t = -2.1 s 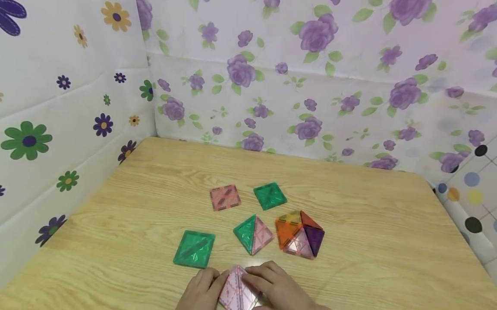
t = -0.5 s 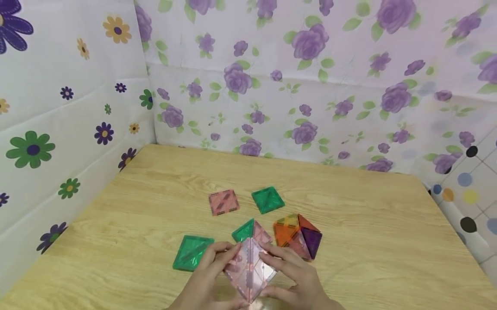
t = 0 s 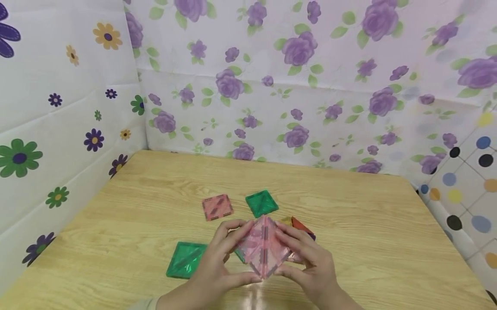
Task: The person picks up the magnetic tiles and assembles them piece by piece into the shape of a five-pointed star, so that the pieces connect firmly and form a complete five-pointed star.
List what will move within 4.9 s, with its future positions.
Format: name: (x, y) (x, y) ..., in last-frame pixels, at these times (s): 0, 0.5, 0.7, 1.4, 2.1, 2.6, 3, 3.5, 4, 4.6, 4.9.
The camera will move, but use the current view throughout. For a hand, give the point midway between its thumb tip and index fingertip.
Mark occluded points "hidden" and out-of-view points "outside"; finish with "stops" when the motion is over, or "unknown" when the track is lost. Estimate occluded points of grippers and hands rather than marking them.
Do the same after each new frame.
pink magnetic triangle tile pair: (264, 246) (280, 233) (287, 233) (311, 243) (320, 250) (318, 246) (313, 237) (313, 236) (314, 241) stops
left hand: (255, 245) (274, 229) (286, 226) (304, 225) (310, 243) (310, 242) (306, 233) (312, 233) (308, 231) (311, 235) (311, 237)
right hand: (274, 249) (287, 233) (291, 225) (312, 232) (311, 234) (312, 236) (310, 233) stops

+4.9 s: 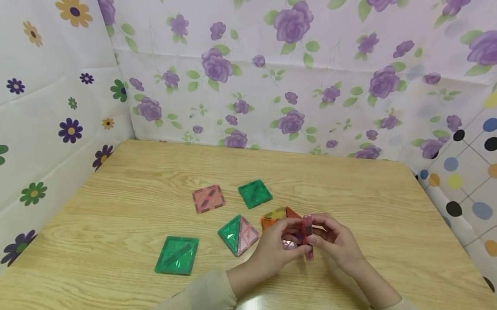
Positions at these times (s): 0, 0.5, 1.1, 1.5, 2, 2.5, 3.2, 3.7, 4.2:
pink magnetic triangle tile pair: (308, 237) (308, 242) (306, 239) (304, 239) (305, 240) (319, 228) (308, 240) (309, 246) (305, 248)
right hand: (303, 226) (302, 234) (303, 232) (301, 231) (305, 225) (312, 219) (304, 227) (303, 225) (302, 223)

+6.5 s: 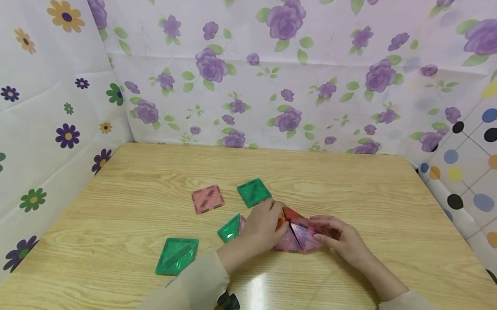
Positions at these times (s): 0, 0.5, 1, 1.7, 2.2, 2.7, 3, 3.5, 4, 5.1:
green and pink magnetic triangle tile pair: (232, 228) (232, 228) (232, 228) (228, 242) (224, 246) (226, 243) (227, 238) (235, 233) (257, 245) (286, 252)
left hand: (282, 213) (268, 211) (248, 216) (234, 236) (231, 241) (232, 239) (234, 235) (238, 234) (258, 245) (283, 253)
right hand: (308, 227) (308, 228) (316, 216) (251, 237) (241, 234) (243, 232) (246, 224) (253, 224) (273, 234) (293, 246)

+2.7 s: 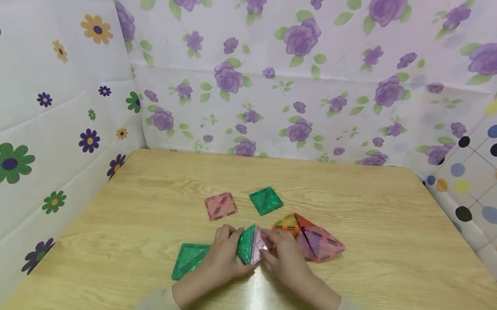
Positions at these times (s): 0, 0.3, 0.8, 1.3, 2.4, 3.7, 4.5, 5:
green and pink magnetic triangle tile pair: (253, 245) (254, 240) (263, 235) (284, 247) (305, 257) stops
left hand: (247, 245) (249, 241) (254, 240) (276, 250) (299, 260) (280, 247) (218, 241) (193, 257)
right hand: (258, 238) (262, 230) (269, 230) (289, 240) (308, 253) (312, 246) (245, 242) (223, 252)

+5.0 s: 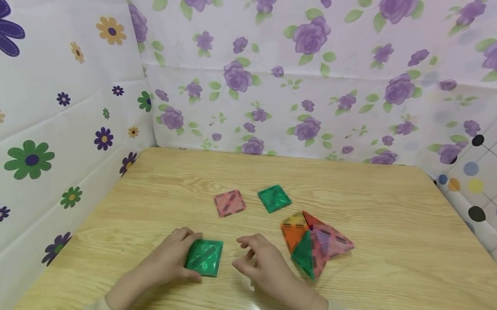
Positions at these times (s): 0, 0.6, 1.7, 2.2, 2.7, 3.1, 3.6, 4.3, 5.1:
green magnetic triangle tile pair: (203, 257) (225, 255) (241, 260) (247, 266) (248, 270) (250, 271) (251, 268) (271, 245) (281, 234)
left hand: (203, 252) (221, 255) (233, 260) (237, 265) (238, 270) (242, 271) (244, 262) (271, 236) (277, 226)
right hand: (232, 248) (235, 252) (248, 251) (251, 257) (252, 267) (255, 260) (258, 256) (280, 233) (290, 223)

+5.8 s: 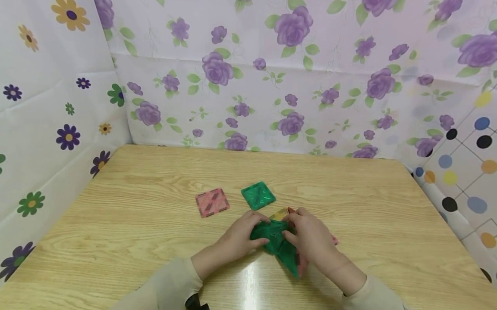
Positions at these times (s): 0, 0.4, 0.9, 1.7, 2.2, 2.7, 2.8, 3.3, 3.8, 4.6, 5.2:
green magnetic triangle tile pair: (258, 195) (258, 195) (258, 195) (259, 196) (259, 196) (260, 196) (261, 196) (265, 187) (271, 185) (291, 193) (303, 203)
left hand: (266, 228) (266, 224) (248, 201) (251, 192) (251, 198) (253, 194) (254, 194) (257, 188) (263, 190) (277, 196) (290, 206)
right hand: (279, 227) (284, 219) (282, 203) (275, 185) (266, 192) (266, 190) (266, 188) (270, 177) (276, 175) (288, 185) (298, 192)

